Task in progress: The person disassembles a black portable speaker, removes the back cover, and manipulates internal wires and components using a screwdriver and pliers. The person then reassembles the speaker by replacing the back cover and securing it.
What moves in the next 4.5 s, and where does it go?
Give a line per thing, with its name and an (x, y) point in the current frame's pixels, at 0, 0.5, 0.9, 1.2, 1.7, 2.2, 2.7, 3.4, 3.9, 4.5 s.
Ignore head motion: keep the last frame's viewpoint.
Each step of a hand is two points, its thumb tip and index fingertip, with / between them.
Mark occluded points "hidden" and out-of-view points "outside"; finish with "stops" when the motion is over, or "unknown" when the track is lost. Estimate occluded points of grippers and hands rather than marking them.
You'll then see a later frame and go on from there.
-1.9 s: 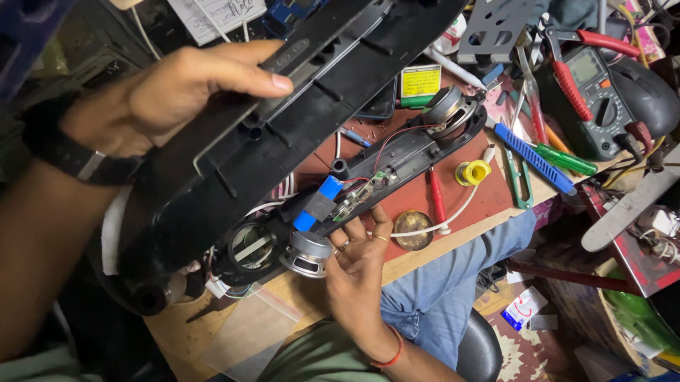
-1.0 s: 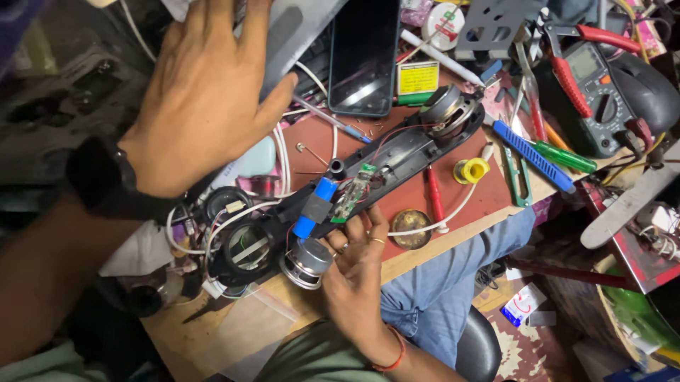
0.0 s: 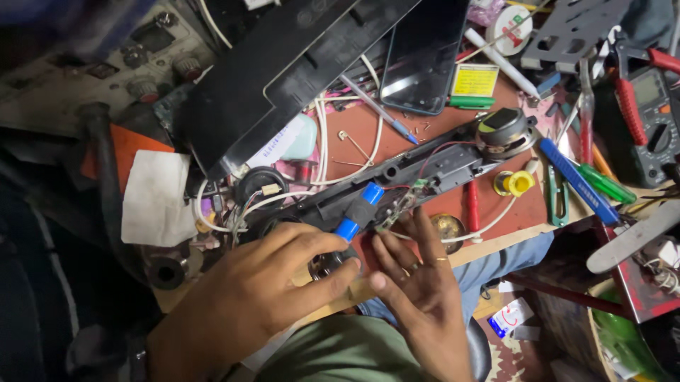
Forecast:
open black speaker housing: (398, 183) (397, 179) (396, 183) (393, 183) (388, 191) (386, 191) (386, 192) (383, 191) (392, 185) (385, 186)
round speaker driver: (331, 265) (328, 263) (325, 258) (321, 253) (297, 257) (289, 247) (291, 250) (264, 234) stops
blue battery pack: (360, 211) (346, 228) (345, 223) (339, 216) (340, 204) (337, 207) (337, 210) (333, 209) (357, 198) (341, 210)
left hand: (324, 298)/(353, 265) (302, 295)/(345, 269) (309, 288)/(327, 263) (307, 289)/(317, 262) (267, 277)/(313, 258) (280, 279)/(299, 244) (285, 288)/(308, 222) (303, 283)/(309, 203) (345, 233)/(351, 194) (373, 249)/(362, 186)
right hand: (377, 283)/(417, 213) (396, 248)/(358, 206) (387, 226)/(347, 200) (376, 222)/(349, 194) (371, 218)/(348, 183) (371, 219)/(347, 185) (366, 222)/(344, 188) (363, 222)/(332, 190) (472, 174)/(457, 153) (501, 172)/(494, 126)

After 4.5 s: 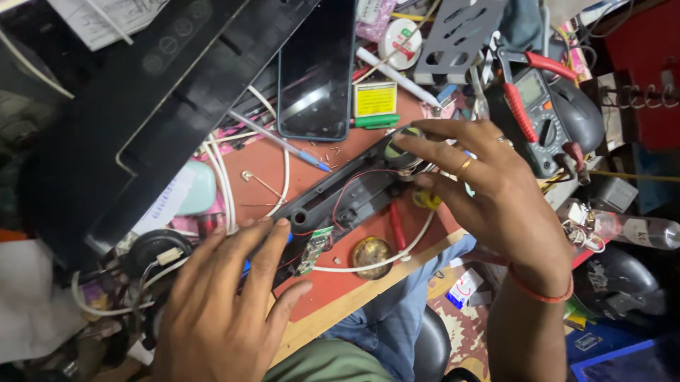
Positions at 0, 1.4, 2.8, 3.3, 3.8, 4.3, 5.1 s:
small green circuit board: (316, 249) (326, 237) (323, 239) stops
left hand: (309, 283)/(284, 222) (306, 267)/(304, 236) (280, 290)/(292, 253) (287, 286)/(294, 254) (289, 285)/(290, 259) (286, 286)/(290, 263) (279, 290)/(294, 262)
right hand: (421, 181)/(405, 139) (367, 223)/(364, 201) (352, 218)/(348, 207) (368, 223)/(349, 210) (362, 224)/(351, 210) (369, 228)/(351, 210) (375, 222)/(356, 210)

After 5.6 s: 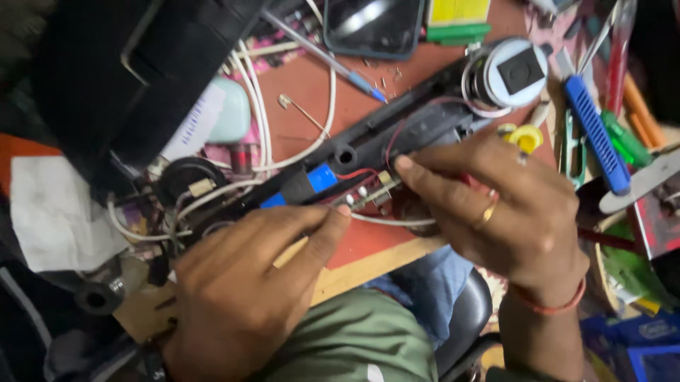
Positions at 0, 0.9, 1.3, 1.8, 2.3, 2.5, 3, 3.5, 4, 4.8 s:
open black speaker housing: (354, 157) (370, 159) (375, 164) (376, 167) hidden hidden hidden hidden hidden hidden
blue battery pack: (299, 188) (322, 194) (330, 195) (340, 193) hidden hidden hidden hidden hidden hidden
left hand: (324, 239)/(341, 211) (315, 222)/(332, 173) (325, 227)/(339, 175) (335, 242)/(352, 194) (365, 235)/(384, 204) (362, 232)/(381, 201) (356, 239)/(375, 206) (367, 234)/(385, 198) (371, 234)/(388, 193) (374, 226)/(392, 178)
right hand: (424, 184)/(406, 163) (444, 182)/(423, 165) (415, 173)/(401, 152) (403, 169)/(388, 152) (441, 161)/(433, 142) (444, 165)/(444, 154) (428, 173)/(416, 138) (520, 209)/(515, 185) (504, 202)/(497, 188) (493, 218)/(478, 200)

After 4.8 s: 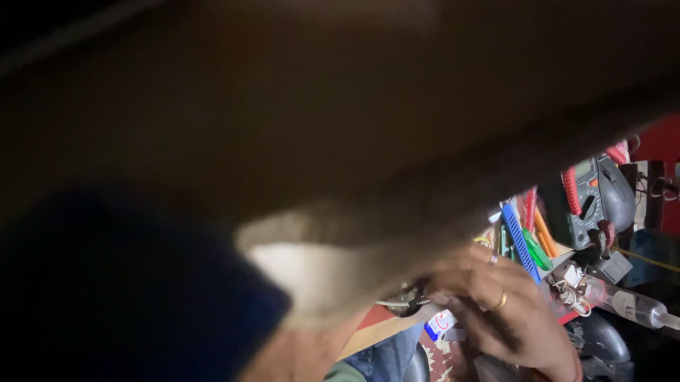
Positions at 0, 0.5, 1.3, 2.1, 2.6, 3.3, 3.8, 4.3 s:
open black speaker housing: hidden (367, 244) (369, 242) (352, 235) (345, 238) (348, 272) (359, 309) (360, 318)
round speaker driver: hidden hidden hidden (229, 331) (220, 350) outside outside outside
round speaker driver: (476, 199) (476, 199) (476, 199) (476, 199) (469, 194) (504, 241) (506, 303) (501, 322)
blue battery pack: hidden (347, 261) hidden (325, 255) (309, 249) (306, 289) (322, 329) (320, 345)
small green circuit board: hidden (392, 275) (389, 269) (380, 266) (366, 260) (377, 308) (386, 356) (381, 373)
round flux tin: (404, 300) (404, 300) (404, 300) (404, 300) (404, 300) (426, 255) (440, 228) (450, 232)
small red screwdriver: hidden hidden (436, 257) (436, 257) (436, 257) (460, 178) (475, 219) (475, 219)
white USB cable: (398, 303) (398, 303) (398, 303) (398, 303) (398, 303) (398, 303) (398, 303) (351, 278)
left hand: (351, 301)/(371, 260) (355, 286)/(374, 254) (353, 287)/(360, 256) (320, 287)/(352, 241) (321, 290)/(344, 237) (320, 331)/(346, 283) (325, 358)/(353, 321) (328, 377)/(352, 336)
right hand: (446, 300)/(437, 285) (423, 293)/(430, 281) (449, 292)/(455, 289) (502, 238)/(509, 235) (421, 302)/(426, 276) (436, 248)/(453, 236) (438, 286)/(450, 215) (498, 240)/(495, 217)

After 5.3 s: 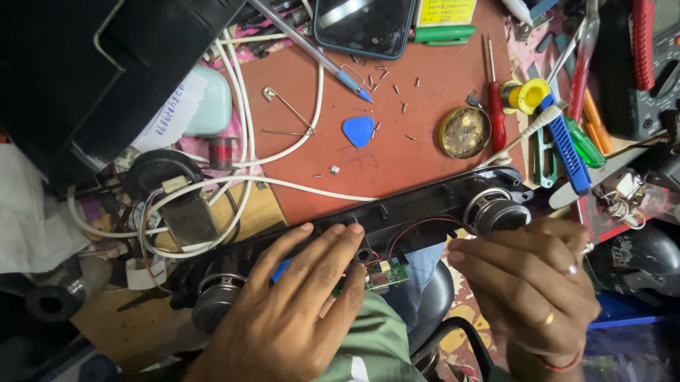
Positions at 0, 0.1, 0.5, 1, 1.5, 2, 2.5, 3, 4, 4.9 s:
open black speaker housing: (367, 231) (366, 229) (366, 226) (361, 230) (360, 228) (362, 224) (358, 227) (354, 222) (350, 226) (392, 215)
blue battery pack: (285, 270) (285, 270) (279, 270) (331, 260) (331, 258) (334, 259) (338, 261) (330, 262) hidden hidden
left hand: (346, 294)/(349, 267) (350, 295)/(351, 269) (350, 298)/(348, 264) (344, 296)/(344, 271) (334, 296)/(344, 264) (348, 293)/(364, 258) (362, 302)/(356, 257) (343, 287)/(332, 267) (349, 292)/(361, 244) (355, 289)/(357, 257)
right hand: (456, 259)/(458, 251) (451, 258)/(449, 245) (439, 266)/(389, 233) (409, 259)/(384, 234) (397, 247)/(383, 220) (417, 263)/(380, 235) (421, 260)/(389, 235) (409, 255)/(383, 227) (393, 250)/(378, 217) (434, 306)/(397, 263)

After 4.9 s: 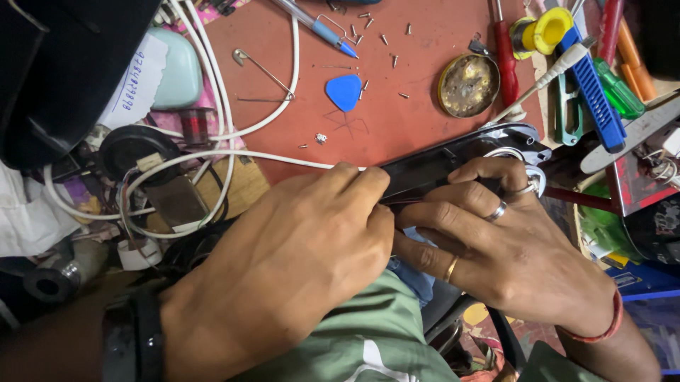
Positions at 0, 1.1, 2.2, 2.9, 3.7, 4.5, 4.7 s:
open black speaker housing: (393, 186) (403, 183) (406, 186) (380, 190) (392, 188) (387, 196) (385, 193)
round speaker driver: (515, 170) (494, 179) (504, 179) (511, 184) (514, 183) (507, 185) (508, 184)
metal tweezers: outside outside hidden (510, 262) (487, 240) (612, 286) (572, 289)
left hand: (354, 265)/(356, 232) (356, 234)/(370, 202) (369, 242)/(388, 203) (363, 277)/(400, 195) (363, 271)/(367, 241) (338, 270)/(356, 240) (349, 263)/(352, 241)
right hand: (441, 280)/(400, 237) (606, 122)/(613, 98) (646, 69)/(656, 47) (444, 248)/(494, 238) (426, 238)/(453, 228) (590, 272)/(615, 273) (519, 270)/(547, 257)

